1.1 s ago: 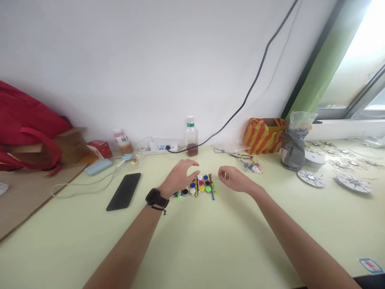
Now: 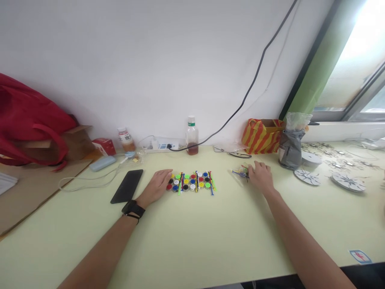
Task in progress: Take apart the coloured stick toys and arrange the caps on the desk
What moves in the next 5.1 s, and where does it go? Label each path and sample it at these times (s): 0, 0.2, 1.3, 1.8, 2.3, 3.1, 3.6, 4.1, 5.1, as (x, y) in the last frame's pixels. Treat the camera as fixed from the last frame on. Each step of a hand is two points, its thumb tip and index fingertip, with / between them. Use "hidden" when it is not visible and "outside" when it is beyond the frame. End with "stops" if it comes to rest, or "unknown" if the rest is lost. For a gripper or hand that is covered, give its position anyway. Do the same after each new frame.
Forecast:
clear plastic bag: (241, 174) (240, 174) (257, 153) (236, 142) (229, 146) stops
white toy stick: hidden hidden (233, 175) (233, 175) (233, 184) (234, 199) (224, 178) (232, 172) (233, 178)
white round cap: hidden hidden (236, 176) (236, 176) (234, 184) (231, 196) (229, 182) (229, 184) (219, 178)
yellow toy stick: hidden hidden (247, 180) (247, 180) hidden hidden hidden hidden (251, 171)
yellow round cap: hidden hidden (246, 179) (246, 179) hidden hidden hidden hidden (251, 171)
left hand: (171, 174)/(174, 171) (171, 175)/(174, 171) (243, 209)/(242, 186) (249, 211)/(253, 208) (233, 190)/(237, 183) (218, 173)/(220, 171) (220, 174)/(221, 172) (231, 186)/(231, 188) (232, 192)/(227, 181)
right hand: (250, 167)/(250, 167) (251, 167)/(249, 171) (269, 145)/(267, 146) (247, 144)/(251, 141) (232, 172)/(229, 171) (228, 169)/(220, 172) (230, 185)/(229, 186) (233, 178)/(231, 179) (246, 170)/(246, 172)

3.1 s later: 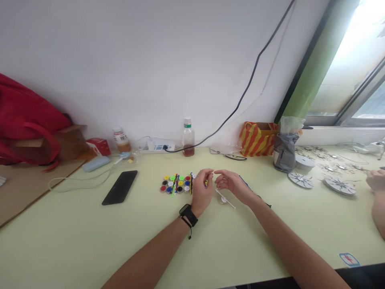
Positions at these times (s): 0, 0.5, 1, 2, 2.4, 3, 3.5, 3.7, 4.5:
white toy stick: (227, 201) (218, 181) (227, 174) (227, 181) stops
white round cap: (224, 199) (222, 184) (222, 187) (213, 180) stops
yellow toy stick: hidden hidden hidden (245, 174) (224, 178) (234, 169) (229, 176) stops
yellow round cap: hidden hidden hidden (245, 173) (224, 182) (227, 192) (224, 187) (223, 185) (219, 178)
left hand: (212, 175)/(214, 173) (214, 177)/(215, 174) (225, 189)/(224, 191) (226, 194)/(221, 184) (226, 188)/(230, 180) (229, 195)/(226, 198) (230, 198)/(228, 185) (230, 197)/(227, 182) (226, 195)/(221, 182)
right hand: (222, 171)/(214, 174) (223, 188)/(223, 189) (227, 181)/(225, 181) (241, 172)/(241, 175) (225, 179)/(226, 182) (237, 173)/(230, 170) (232, 182)/(228, 180) (232, 181)/(227, 181) (242, 178)/(242, 179)

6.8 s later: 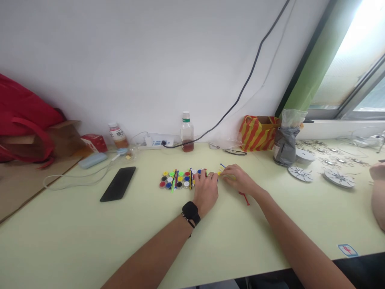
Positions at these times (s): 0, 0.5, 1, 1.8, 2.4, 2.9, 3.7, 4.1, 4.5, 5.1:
red toy stick: (246, 198) (244, 193) (231, 194) (224, 176) (224, 176) (228, 183) (229, 171) (227, 173) (227, 175) (227, 177)
red round cap: (242, 191) (242, 190) (229, 187) (221, 180) (221, 179) (226, 186) (226, 191) hidden hidden hidden
left hand: (214, 182)/(218, 181) (217, 183)/(219, 179) (233, 194)/(234, 186) (222, 181)/(227, 177) (226, 180)/(228, 178) (226, 187)/(228, 187) (229, 191)/(227, 191) (227, 191)/(227, 187) (229, 193)/(228, 181) (227, 191)/(225, 182)
right hand: (226, 178)/(220, 177) (232, 178)/(238, 180) (233, 190)/(232, 184) (229, 176)/(230, 171) (225, 180)/(224, 180) (229, 187)/(226, 183) (231, 172)/(227, 166) (228, 176)/(223, 175) stops

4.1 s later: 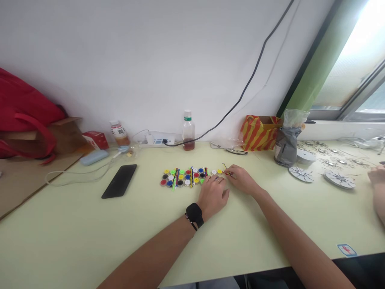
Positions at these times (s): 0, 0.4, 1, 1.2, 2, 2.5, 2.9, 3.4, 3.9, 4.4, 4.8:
green toy stick: hidden hidden hidden hidden hidden hidden (244, 183) (226, 174) (228, 175) (230, 174) (230, 177)
green round cap: hidden hidden hidden hidden hidden hidden (242, 180) (225, 176) (225, 180) (224, 189) (219, 184)
left hand: (228, 190)/(228, 186) (230, 192)/(229, 181) (228, 191)/(226, 181) (228, 191)/(226, 181) (236, 199)/(234, 192) (235, 198)/(234, 191) (234, 198)/(235, 188) (228, 182)/(229, 173) (227, 183)/(230, 181) (225, 191)/(226, 192) (221, 183)/(221, 176)
right hand: (229, 175)/(224, 174) (228, 177)/(224, 173) (229, 175)/(225, 174) (230, 175)/(224, 173) (233, 175)/(226, 177) (232, 172)/(231, 172) (239, 179)/(240, 179) (225, 171)/(222, 174) (228, 180)/(228, 180) (231, 175)/(226, 169) (226, 177)/(220, 173)

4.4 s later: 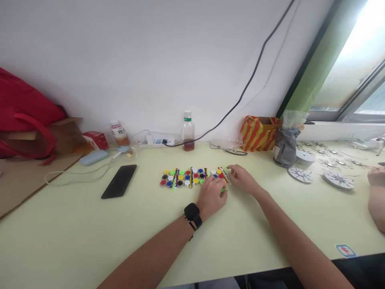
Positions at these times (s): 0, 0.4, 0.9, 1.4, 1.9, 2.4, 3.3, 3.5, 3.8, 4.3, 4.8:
green toy stick: (229, 174) (229, 177) (229, 177) (228, 176) (228, 177) (229, 177) (230, 182) stops
black toy stick: (266, 198) (266, 198) (266, 198) (266, 198) (266, 198) (266, 198) (249, 187) (240, 184) (227, 192) (221, 178) (226, 170)
black round cap: hidden hidden hidden hidden hidden hidden (248, 185) (240, 178) (227, 184) (223, 178) (225, 184)
left hand: (225, 191)/(225, 192) (220, 184)/(220, 177) (223, 186)/(224, 174) (224, 187)/(223, 175) (224, 187)/(223, 175) (221, 186)/(223, 174) (230, 187)/(231, 176) (233, 188)/(233, 177) (232, 187)/(233, 179) (228, 180)/(228, 170) (229, 185)/(230, 185)
right hand: (230, 175)/(226, 170) (226, 178)/(220, 174) (225, 180)/(219, 176) (227, 179)/(222, 175) (225, 179)/(222, 178) (228, 181)/(224, 179) (243, 184)/(251, 186) (238, 179)/(245, 180) (226, 184)/(234, 183) (226, 179)/(222, 175) (229, 175)/(228, 177)

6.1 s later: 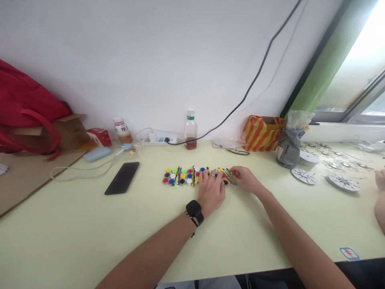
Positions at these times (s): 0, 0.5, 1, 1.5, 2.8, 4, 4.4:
left hand: (222, 183)/(225, 174) (226, 183)/(225, 176) (212, 179)/(210, 167) (212, 178)/(209, 164) (184, 172)/(185, 164) (163, 158)/(156, 170) unknown
right hand: (232, 177)/(229, 175) (227, 174)/(226, 172) (217, 180)/(215, 166) (216, 179)/(213, 167) (216, 178)/(213, 165) (230, 166)/(234, 177) (226, 176)/(227, 178)

